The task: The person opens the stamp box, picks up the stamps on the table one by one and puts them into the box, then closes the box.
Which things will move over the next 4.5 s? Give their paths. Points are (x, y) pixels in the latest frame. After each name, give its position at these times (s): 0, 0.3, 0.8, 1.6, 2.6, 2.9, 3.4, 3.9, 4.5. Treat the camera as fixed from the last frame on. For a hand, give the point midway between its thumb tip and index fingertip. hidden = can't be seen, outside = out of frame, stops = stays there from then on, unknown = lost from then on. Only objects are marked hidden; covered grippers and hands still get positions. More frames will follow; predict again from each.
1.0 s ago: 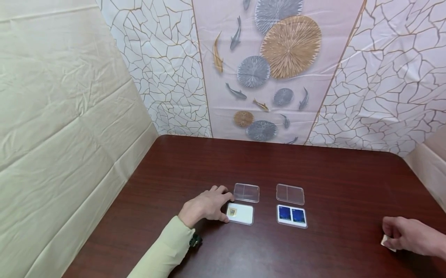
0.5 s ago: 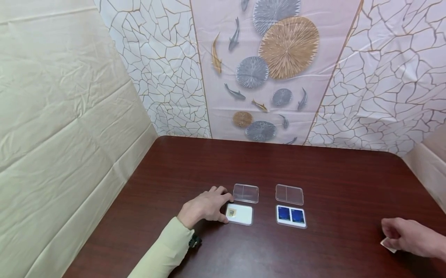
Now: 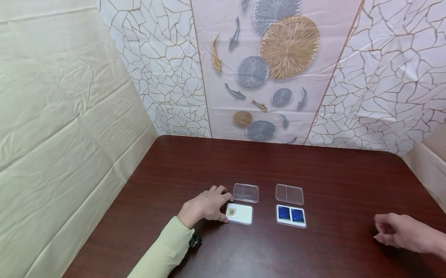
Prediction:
cream and gold stamp: (378, 238) (370, 233) (355, 226) (328, 212) (305, 203) (297, 204) (283, 207) (270, 210) (254, 213)
right hand: (381, 235) (373, 231) (359, 224) (332, 212) (309, 204) (301, 206) (286, 208) (273, 210) (258, 214)

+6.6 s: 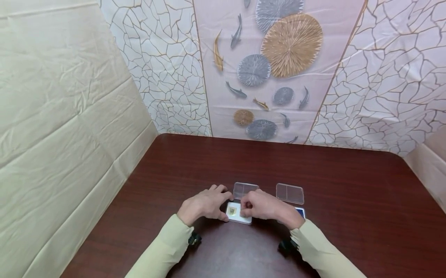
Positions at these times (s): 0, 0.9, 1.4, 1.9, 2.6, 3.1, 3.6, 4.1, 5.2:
left hand: (235, 208) (243, 194) (245, 192) stops
right hand: (247, 212) (251, 201) (252, 193) (256, 189) stops

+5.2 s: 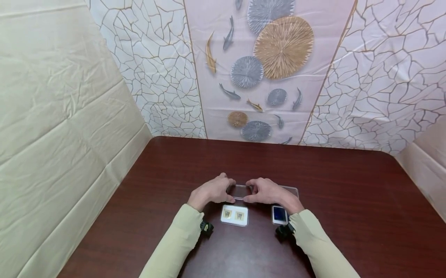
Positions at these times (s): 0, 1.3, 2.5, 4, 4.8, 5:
clear plastic box lid: (240, 192) (238, 196) (235, 208) (235, 214) stops
left hand: (239, 192) (237, 197) (234, 207) (234, 213) stops
right hand: (249, 191) (247, 196) (245, 208) (243, 216) stops

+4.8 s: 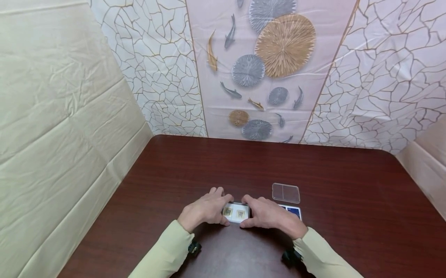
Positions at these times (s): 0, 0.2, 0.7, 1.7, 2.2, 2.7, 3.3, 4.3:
clear plastic box lid: (236, 213) (237, 213) (237, 214) (245, 218) stops
left hand: (236, 212) (237, 212) (243, 205) (265, 195) (275, 189) (281, 188) (281, 189) (283, 192)
right hand: (245, 215) (245, 215) (249, 208) (276, 192) (286, 190) (290, 190) (294, 191) (294, 193)

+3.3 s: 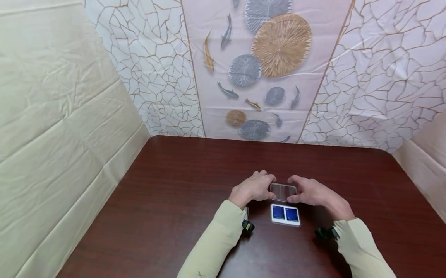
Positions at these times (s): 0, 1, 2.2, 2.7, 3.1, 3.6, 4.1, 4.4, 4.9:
clear plastic box lid: (284, 192) (284, 193) (284, 194) (284, 196) (281, 197) (282, 201) (284, 206) (285, 210) (285, 213)
left hand: (279, 189) (280, 192) (279, 196) (279, 197) (277, 197) (278, 199) (279, 205) (279, 208) (280, 213)
right hand: (291, 191) (291, 193) (292, 195) (292, 197) (289, 198) (290, 202) (291, 207) (291, 209) (292, 214)

